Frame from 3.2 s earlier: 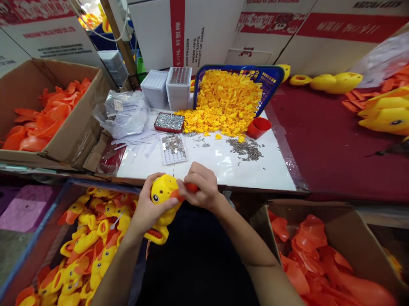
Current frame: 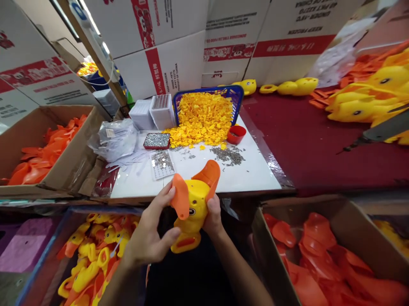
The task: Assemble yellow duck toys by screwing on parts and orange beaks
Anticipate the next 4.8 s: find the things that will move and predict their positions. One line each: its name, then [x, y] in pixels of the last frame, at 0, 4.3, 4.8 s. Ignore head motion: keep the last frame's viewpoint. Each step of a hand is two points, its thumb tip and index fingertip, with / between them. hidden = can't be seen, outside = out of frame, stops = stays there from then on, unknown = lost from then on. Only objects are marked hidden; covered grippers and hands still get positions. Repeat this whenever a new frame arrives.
yellow duck toy body: [192, 214] [240, 157] [240, 157]
orange lower beak: [210, 175] [250, 144] [250, 144]
orange upper beak: [180, 197] [260, 158] [260, 158]
grey electric screwdriver: [389, 129] [397, 159] outside
right hand: [208, 196]/[192, 184] [346, 155]/[296, 150] [385, 161]/[310, 157]

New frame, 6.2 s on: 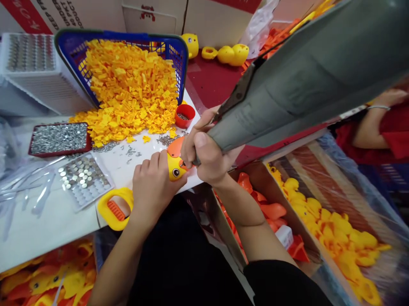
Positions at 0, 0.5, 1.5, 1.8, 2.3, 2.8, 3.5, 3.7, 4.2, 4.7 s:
yellow duck toy body: [167, 173] [168, 173] [150, 179] [150, 179] [150, 179] [150, 179] [150, 179] [150, 179] [150, 179] [166, 172]
orange lower beak: [176, 147] [170, 153] [172, 151] stops
orange upper beak: [199, 172] [190, 171] [190, 172] [190, 172] [190, 172] [190, 172] [190, 172] [190, 172] [190, 172] [185, 165]
grey electric screwdriver: hidden hidden [354, 131] [364, 138] [358, 130] [374, 129] hidden hidden hidden hidden
left hand: [182, 171]/[166, 157] [183, 172]/[164, 158] [118, 160]/[121, 162] [124, 165]/[118, 163] [116, 156]/[119, 150] [118, 156]/[122, 150] [178, 201]/[177, 194] [181, 202]/[183, 200] [180, 206]/[186, 202] [188, 180]/[164, 150]

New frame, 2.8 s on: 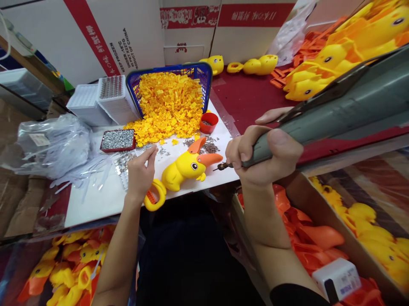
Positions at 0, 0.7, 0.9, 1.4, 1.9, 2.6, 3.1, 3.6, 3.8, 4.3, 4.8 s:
yellow duck toy body: [178, 172] [178, 172] [178, 172] [178, 172] [190, 168] [192, 170] [192, 170] [191, 170] [191, 170] [190, 171] [191, 178]
orange lower beak: [197, 145] [197, 145] [197, 145] [197, 145] [197, 147] [196, 149] [196, 149] [195, 149] [195, 148] [190, 157] [201, 153]
orange upper beak: [210, 159] [210, 159] [210, 159] [210, 159] [207, 161] [207, 165] [207, 164] [206, 164] [206, 165] [204, 166] [216, 172]
grey electric screwdriver: [339, 110] hidden [359, 153] [346, 177] [332, 149] [273, 83] [283, 76] [278, 77] [279, 73] [247, 87] [315, 103]
left hand: [156, 151]/[158, 148] [200, 189]/[199, 180] [203, 190]/[204, 185] [201, 192]/[207, 187] [210, 177]/[190, 149] [209, 173]/[193, 155] [208, 173]/[194, 154] [209, 173]/[194, 153] [209, 173]/[194, 154] [208, 173]/[194, 155] [190, 184]/[191, 159]

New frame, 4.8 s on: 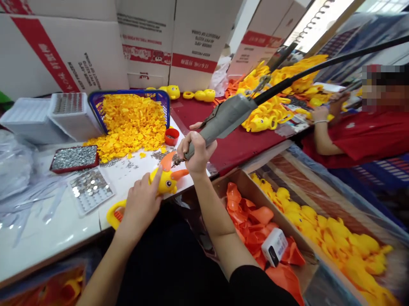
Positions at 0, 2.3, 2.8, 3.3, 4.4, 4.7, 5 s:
yellow duck toy body: [160, 183] [169, 187] [169, 187] [169, 187] [164, 174] [163, 173] [161, 172]
orange lower beak: [167, 161] hidden hidden hidden [185, 173] [181, 172] [177, 170]
orange upper beak: [180, 174] [189, 161] [189, 161] [189, 161] [173, 158] [171, 158] [170, 158]
grey electric screwdriver: [224, 121] [257, 150] [266, 162] [264, 162] [248, 127] [232, 124] [222, 124]
right hand: [194, 128]/[192, 129] [239, 158]/[211, 147] [248, 178]/[221, 162] [248, 177]/[217, 161] [208, 134]/[202, 136] [194, 135]/[193, 137] [189, 135]/[190, 137]

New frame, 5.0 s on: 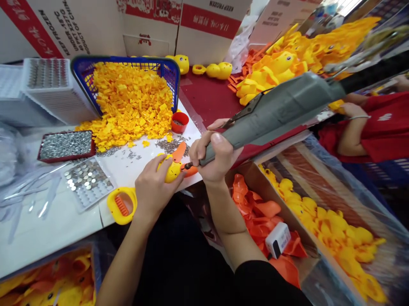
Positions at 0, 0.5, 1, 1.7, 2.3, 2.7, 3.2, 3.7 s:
grey electric screwdriver: [272, 113] [285, 112] [285, 116] [279, 117] [282, 115] [280, 114] stops
right hand: [215, 128]/[211, 129] [225, 124]/[217, 130] [223, 131]/[214, 132] [217, 132]/[211, 134] [218, 128]/[217, 131] [218, 131]/[212, 132] [215, 133]/[210, 132] [212, 136]/[209, 133]

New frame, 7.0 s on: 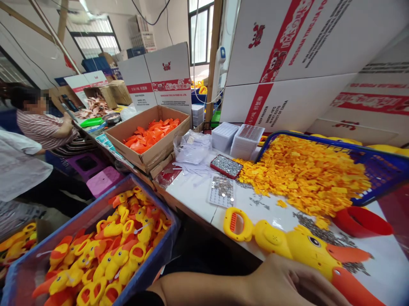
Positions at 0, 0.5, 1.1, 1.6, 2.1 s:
orange lower beak: [355, 287] [355, 287] [355, 287] [358, 299] [356, 296]
orange upper beak: [348, 254] [348, 254] [348, 254] [340, 258] [340, 259]

